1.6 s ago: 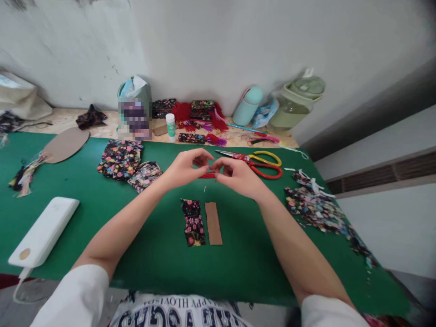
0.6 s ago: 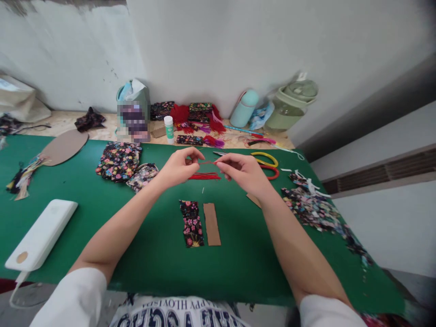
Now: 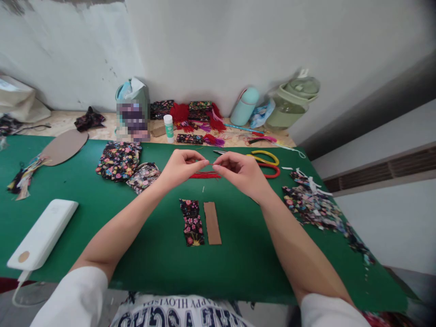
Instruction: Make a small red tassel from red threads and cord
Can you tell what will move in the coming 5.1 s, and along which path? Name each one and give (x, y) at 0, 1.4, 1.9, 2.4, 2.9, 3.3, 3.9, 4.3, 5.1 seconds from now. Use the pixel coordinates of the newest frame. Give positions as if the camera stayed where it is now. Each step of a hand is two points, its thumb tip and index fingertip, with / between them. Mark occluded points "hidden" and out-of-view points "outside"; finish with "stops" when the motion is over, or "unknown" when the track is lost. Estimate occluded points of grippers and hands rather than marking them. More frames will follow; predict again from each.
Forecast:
tangled clump of red threads: hidden hidden hidden hidden (236, 158) (236, 158) (236, 158) (228, 165) (237, 160)
single red thread: (211, 163) (212, 160) (211, 162) (209, 165) (204, 168) (201, 172) hidden hidden hidden
left hand: (211, 161)/(206, 166) (210, 159)/(205, 166) (204, 159)/(200, 165) (196, 165)/(197, 171) (189, 168)/(191, 171) (185, 173)/(186, 175) (188, 167)/(187, 165) (188, 165)/(187, 163) (193, 165)/(193, 166)
right hand: (212, 167)/(214, 167) (214, 162)/(214, 166) (220, 162)/(220, 167) (224, 165)/(221, 170) (220, 169)/(217, 173) (215, 175)/(215, 177) (231, 163)/(230, 165) (227, 169)/(226, 172) (258, 134)/(260, 138)

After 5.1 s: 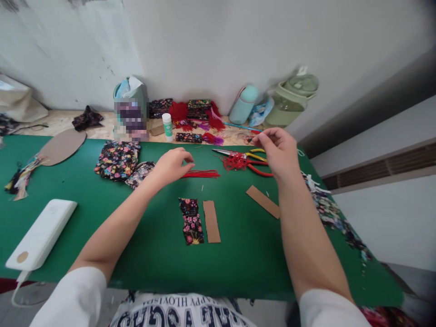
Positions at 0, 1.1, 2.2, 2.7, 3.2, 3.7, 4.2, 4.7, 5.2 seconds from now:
straight bundle of red threads: (200, 174) (200, 174) (200, 174) (200, 174) (198, 174) (197, 174) (185, 176) (190, 176) (195, 175)
single red thread: (251, 141) (206, 163) (197, 170) (198, 170) (185, 169) (184, 165) (185, 163) (183, 154) (197, 154)
left hand: (192, 164)/(192, 165) (186, 160)/(191, 164) (168, 177)/(170, 175) (168, 173)/(170, 177) (170, 165)/(172, 169) (180, 159)/(178, 161) (183, 155)/(181, 157) (182, 136)/(172, 139) (185, 150)/(183, 151)
right hand: (257, 132)/(259, 136) (221, 164)/(223, 168) (218, 167)/(221, 168) (219, 167)/(221, 168) (217, 170)/(217, 170) (214, 171)/(214, 172) (192, 179)/(188, 172) (192, 188)/(190, 176) (208, 162)/(204, 167)

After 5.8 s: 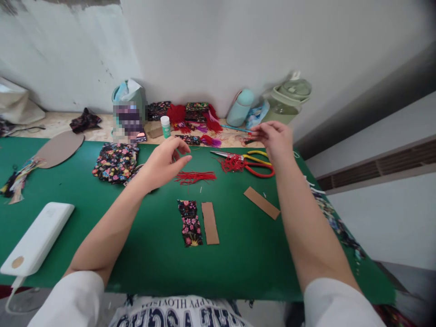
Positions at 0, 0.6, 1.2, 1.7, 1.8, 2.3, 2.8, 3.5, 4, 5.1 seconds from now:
left hand: (188, 157)/(187, 155) (188, 157)/(187, 158) (190, 160)/(189, 162) (188, 160)/(187, 162) (188, 159)/(187, 161) (187, 159)/(186, 161) (190, 159)/(189, 161) (200, 171)/(201, 160) (188, 166)/(188, 168) (181, 173)/(182, 173)
right hand: (257, 125)/(258, 129) (258, 133)/(265, 130) (257, 137)/(257, 138) (246, 144)/(247, 144) (246, 144)/(246, 144) (249, 135)/(248, 136) (251, 122)/(256, 123) (210, 165)/(212, 163) (211, 172)/(211, 168) (214, 173)/(215, 177)

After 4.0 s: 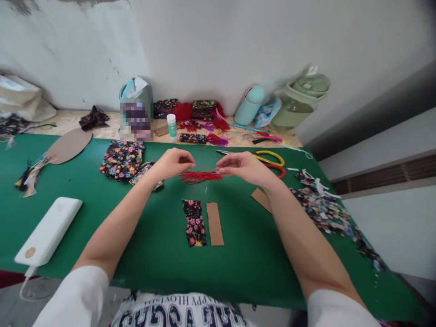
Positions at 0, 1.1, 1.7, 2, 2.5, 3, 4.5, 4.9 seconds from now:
left hand: (193, 165)/(193, 167) (186, 172)/(187, 172) (187, 161)/(186, 163) (188, 162)/(187, 164) (187, 159)/(187, 160) (209, 174)/(213, 162) (198, 173)/(199, 165) (197, 180)/(202, 171)
right hand: (217, 172)/(217, 167) (220, 173)/(220, 177) (236, 141)/(235, 142) (228, 135)/(232, 135) (236, 122)/(236, 123) (213, 151)/(218, 151) (275, 129)/(272, 137) (251, 159)/(249, 149)

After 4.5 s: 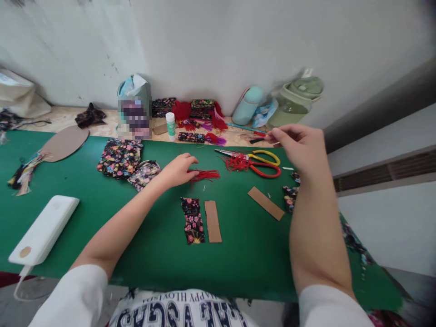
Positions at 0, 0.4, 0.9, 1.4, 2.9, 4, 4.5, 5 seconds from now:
tangled clump of red threads: (236, 163) (236, 163) (234, 164) (244, 154) (231, 164) (236, 168) (234, 169) (239, 163)
left hand: (197, 172)/(197, 164) (196, 178)/(201, 170) (194, 177)/(200, 176) (194, 178)/(200, 177) (194, 178)/(202, 176) (194, 178)/(201, 178) (194, 179)/(201, 178) (191, 168)/(194, 166)
right hand: (272, 128)/(269, 136) (249, 158)/(247, 148) (240, 169)/(231, 159) (248, 155)/(244, 153) (232, 167)/(230, 166) (237, 169)/(232, 170) (238, 173)/(234, 173) (241, 169)/(238, 169)

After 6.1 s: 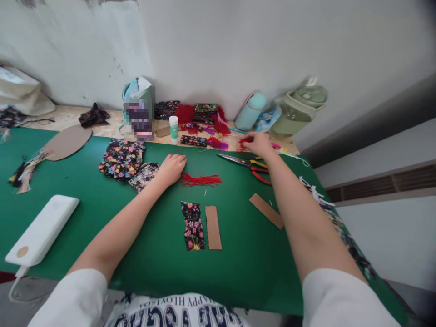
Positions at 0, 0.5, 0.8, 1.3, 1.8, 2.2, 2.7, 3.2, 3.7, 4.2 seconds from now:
straight bundle of red threads: (201, 180) (201, 180) (201, 180) (201, 180) (201, 180) (201, 180) (201, 180) (210, 180) (212, 184) (213, 186)
thin red cord: hidden hidden hidden hidden hidden (244, 158) (250, 150) (227, 177) (221, 176) (221, 176)
left hand: (180, 166)/(188, 162) (179, 166)/(187, 162) (179, 166)/(187, 161) (179, 165)/(187, 161) (179, 166)/(186, 160) (180, 166)/(186, 161) (180, 163)/(190, 158) (205, 187)/(212, 176) (205, 185)/(211, 187) (205, 186)/(210, 190)
right hand: (243, 143)/(241, 141) (246, 145)/(239, 139) (246, 143)/(244, 142) (247, 141)/(245, 140) (252, 141)/(249, 139) (247, 157)/(247, 160) (254, 146)/(253, 144) (237, 179)/(234, 182) (235, 174)/(235, 171) (240, 148)/(237, 143)

